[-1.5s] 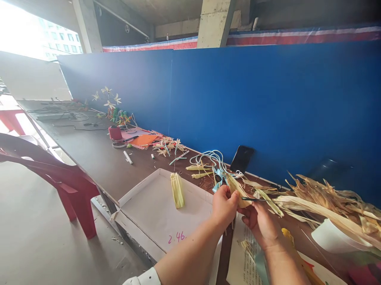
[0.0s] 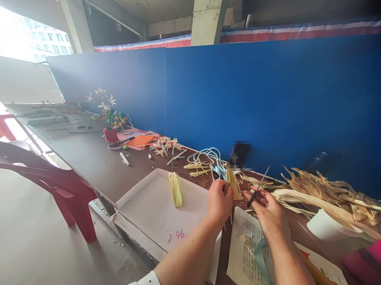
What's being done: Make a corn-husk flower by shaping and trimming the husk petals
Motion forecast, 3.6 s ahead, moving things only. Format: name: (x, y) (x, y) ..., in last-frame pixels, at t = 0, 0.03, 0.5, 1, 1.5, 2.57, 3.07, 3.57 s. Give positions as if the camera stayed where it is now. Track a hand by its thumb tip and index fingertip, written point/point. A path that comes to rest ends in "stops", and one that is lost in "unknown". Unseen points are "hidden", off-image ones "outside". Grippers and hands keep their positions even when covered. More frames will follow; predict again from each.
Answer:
pale yellow corn husk piece: (234, 185) (234, 185) (236, 187) (224, 179) stops
black-handled scissors: (256, 191) (256, 191) (257, 193) (261, 193) (253, 196) (243, 207) stops
left hand: (229, 188)/(229, 191) (229, 188)/(229, 191) (236, 186)/(231, 190) (224, 178)/(220, 183) stops
right hand: (243, 197)/(251, 186) (243, 198)/(251, 187) (246, 195)/(249, 189) (248, 194)/(251, 189) (242, 197)/(242, 190) (234, 208)/(230, 202) stops

